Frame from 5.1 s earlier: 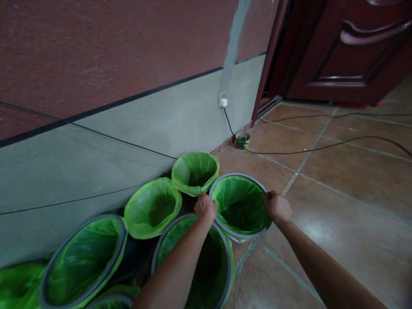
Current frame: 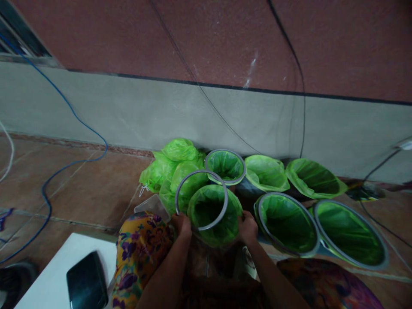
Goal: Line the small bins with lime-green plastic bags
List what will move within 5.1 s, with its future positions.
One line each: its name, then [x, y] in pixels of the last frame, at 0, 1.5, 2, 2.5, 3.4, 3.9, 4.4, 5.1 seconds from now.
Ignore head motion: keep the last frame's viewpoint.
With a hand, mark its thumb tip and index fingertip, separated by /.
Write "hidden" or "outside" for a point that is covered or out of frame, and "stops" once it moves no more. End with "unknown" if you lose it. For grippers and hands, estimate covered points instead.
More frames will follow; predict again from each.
gray plastic bin ring: [202, 200] [215, 159] stops
left hand: [183, 210]/[186, 212] [187, 169]/[186, 169] [188, 165]/[186, 165] [187, 165]/[185, 165] [184, 162]/[181, 163] stops
right hand: [241, 217]/[243, 213] [233, 204]/[235, 203] [235, 198]/[239, 195] unknown

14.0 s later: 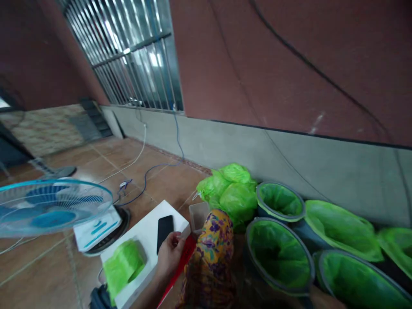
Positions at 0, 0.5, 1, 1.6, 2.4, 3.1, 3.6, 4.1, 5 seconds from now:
black smartphone: [165, 233] [169, 233] [168, 229] [239, 253] [265, 280] [261, 276] stops
left hand: [185, 236]/[183, 235] [173, 248]/[155, 239] [162, 239]/[163, 236] [235, 288]/[223, 240] [263, 271]/[290, 305] [256, 265]/[285, 297] [252, 262]/[282, 298] [253, 263]/[282, 296] [251, 262]/[279, 293]

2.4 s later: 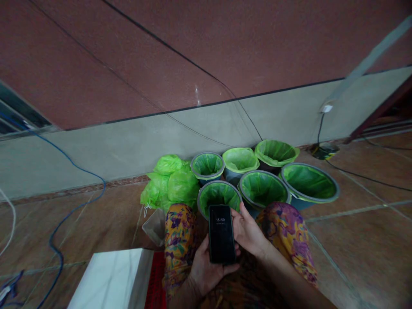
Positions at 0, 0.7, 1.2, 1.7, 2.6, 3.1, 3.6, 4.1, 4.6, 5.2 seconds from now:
black smartphone: [221, 234] [217, 233] [215, 233] stops
left hand: [212, 235]/[233, 240] [207, 233]/[230, 237] [205, 234]/[230, 239] [206, 234]/[229, 238] [205, 234]/[227, 237] [205, 235]/[228, 238] [206, 235]/[227, 240] [205, 234]/[224, 234] stops
right hand: [240, 203]/[222, 208] [227, 228]/[222, 223] [226, 228]/[223, 223] [227, 228]/[223, 224] [225, 227]/[223, 226] [226, 228]/[223, 225] [224, 229]/[221, 225] [216, 249]/[213, 224] stops

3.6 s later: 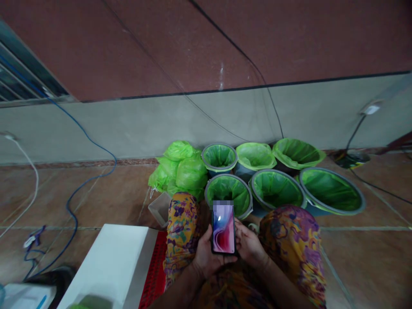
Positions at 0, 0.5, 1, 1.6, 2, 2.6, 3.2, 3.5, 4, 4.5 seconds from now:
left hand: [213, 226]/[235, 235] [212, 225]/[232, 229] stops
right hand: [233, 224]/[229, 219] [224, 242]/[223, 217] [222, 244]/[223, 217] [222, 244]/[223, 216] [228, 225]/[224, 217] [225, 234]/[225, 218] [224, 238]/[225, 220] stops

